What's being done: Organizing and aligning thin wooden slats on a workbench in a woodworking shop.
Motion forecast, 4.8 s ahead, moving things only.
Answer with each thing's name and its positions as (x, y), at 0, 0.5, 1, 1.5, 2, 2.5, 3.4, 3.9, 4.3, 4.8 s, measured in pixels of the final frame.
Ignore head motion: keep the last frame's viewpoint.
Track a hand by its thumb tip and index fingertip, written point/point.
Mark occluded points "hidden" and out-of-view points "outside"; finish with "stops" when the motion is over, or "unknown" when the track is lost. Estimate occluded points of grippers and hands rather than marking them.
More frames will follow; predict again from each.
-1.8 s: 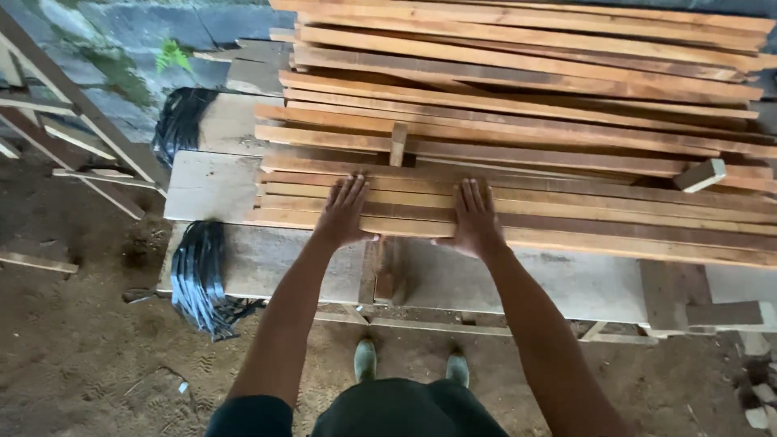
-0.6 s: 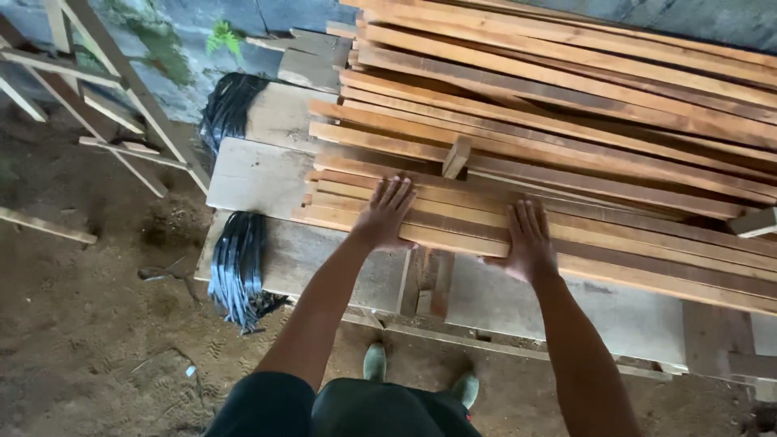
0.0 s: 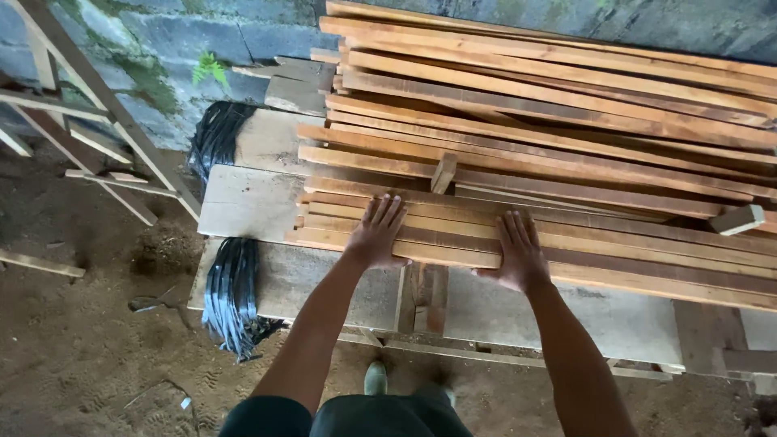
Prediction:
bundle of thin wooden slats: (563, 246) (567, 249) (556, 251) (558, 251) (559, 252) (559, 256) (568, 255) (575, 252) (579, 248) (574, 251)
left hand: (403, 265)/(406, 210) (406, 266)/(407, 209) (406, 268)/(407, 213) (407, 268)/(409, 214) (408, 244)/(409, 216) (406, 239)/(412, 216) (408, 271)/(411, 218) (405, 268)/(412, 215) (406, 265)/(407, 213) (322, 243)/(291, 216)
right hand: (478, 277)/(496, 218) (441, 272)/(461, 212) (443, 275)/(460, 215) (444, 274)/(462, 215) (446, 274)/(463, 216) (446, 276)/(464, 216) (449, 279)/(465, 220) (449, 271)/(462, 218) (451, 268)/(467, 225) (473, 272)/(480, 250)

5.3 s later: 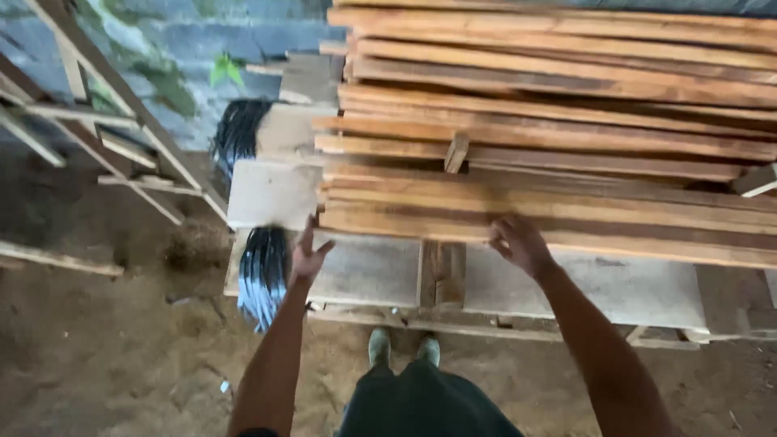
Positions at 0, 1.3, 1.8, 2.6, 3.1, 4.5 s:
left hand: (337, 240)/(312, 211) (312, 220)/(311, 209) (314, 222)/(312, 206) (316, 225)/(314, 208) (311, 226)/(314, 213) (316, 214)/(315, 193)
right hand: (492, 240)/(493, 226) (510, 233)/(504, 219) (508, 234)/(509, 219) (504, 228)/(503, 211) (497, 224)/(492, 209) (498, 227)/(494, 217)

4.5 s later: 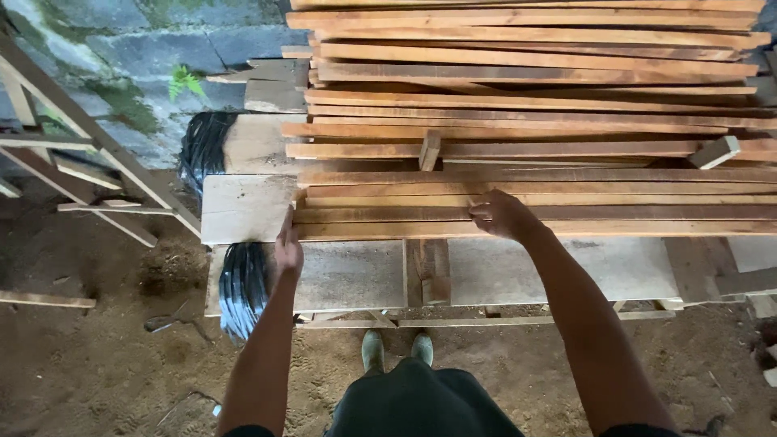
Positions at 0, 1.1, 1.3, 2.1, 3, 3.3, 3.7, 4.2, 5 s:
left hand: (293, 225)/(290, 203) (288, 212)/(293, 205) (289, 211)/(290, 210) (288, 212)/(290, 211) (295, 207)/(295, 216) (294, 209)/(292, 217) (294, 208)/(294, 216) (289, 202)/(296, 214) (299, 197)/(305, 216)
right hand: (475, 223)/(471, 213) (480, 213)/(483, 196) (482, 213)/(483, 194) (485, 214)/(488, 193) (484, 210)/(485, 195) (481, 210)/(482, 196) (477, 210)/(478, 198) (483, 211)/(484, 198) (477, 204)/(477, 194)

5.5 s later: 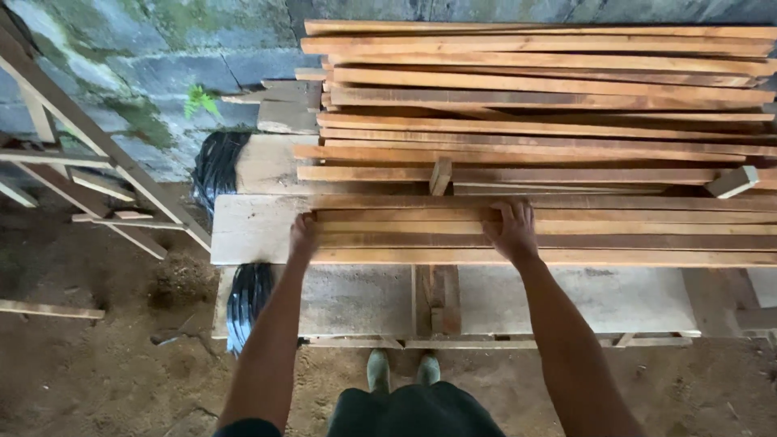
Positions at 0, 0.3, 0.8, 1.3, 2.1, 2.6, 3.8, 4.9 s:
left hand: (315, 224)/(309, 225) (306, 220)/(302, 217) (312, 232)/(308, 222) (306, 217)/(302, 218) (304, 222)/(309, 221) stops
right hand: (482, 230)/(493, 205) (484, 221)/(496, 203) (486, 218)/(499, 201) (482, 213)/(496, 204) (487, 212)/(499, 204) (491, 213)/(501, 206) (504, 224)/(503, 207) (491, 223)/(489, 210)

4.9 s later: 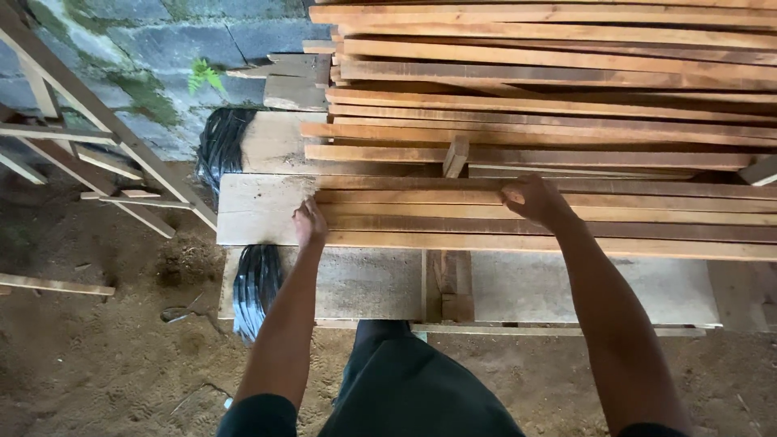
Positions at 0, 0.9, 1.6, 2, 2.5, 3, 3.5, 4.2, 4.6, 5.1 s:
left hand: (307, 199)/(317, 208) (316, 194)/(317, 186) (323, 197)/(306, 180) (380, 211)/(378, 187) (389, 248)/(384, 192) (381, 234)/(391, 196) (390, 253)/(388, 196) (465, 266)/(485, 209) stops
right hand: (507, 207)/(505, 193) (496, 210)/(514, 178) (493, 204)/(510, 172) (496, 208)/(508, 178) (470, 259)/(484, 198) (471, 247)/(485, 202) (468, 246)/(489, 205) (464, 250)/(488, 207) (563, 264)/(568, 216) (611, 250)/(611, 217)

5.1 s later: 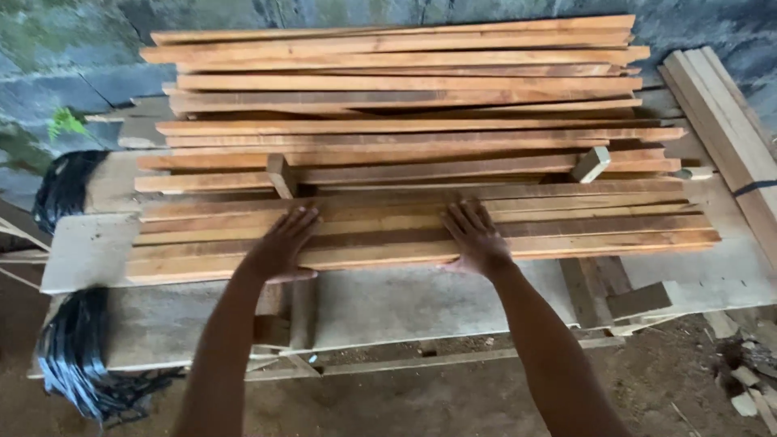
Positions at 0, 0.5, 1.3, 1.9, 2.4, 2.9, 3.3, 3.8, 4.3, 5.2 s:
bundle of thin wooden slats: (425, 227) (423, 228) (417, 231) (427, 225) (436, 230) (438, 230) (440, 230) (435, 230) (432, 233) (442, 237)
left hand: (313, 278)/(321, 221) (392, 272)/(405, 216) (395, 276)/(408, 220) (393, 270)/(413, 213) (397, 275)/(416, 218) (398, 274)/(415, 220) stops
right hand: (451, 248)/(435, 214) (443, 261)/(443, 216) (550, 261)/(565, 215) (547, 259)/(556, 206) (525, 269)/(520, 209) (522, 268)/(520, 210) (523, 270)/(519, 210) (519, 269)/(515, 209) (517, 271)/(512, 214) (522, 253)/(518, 218)

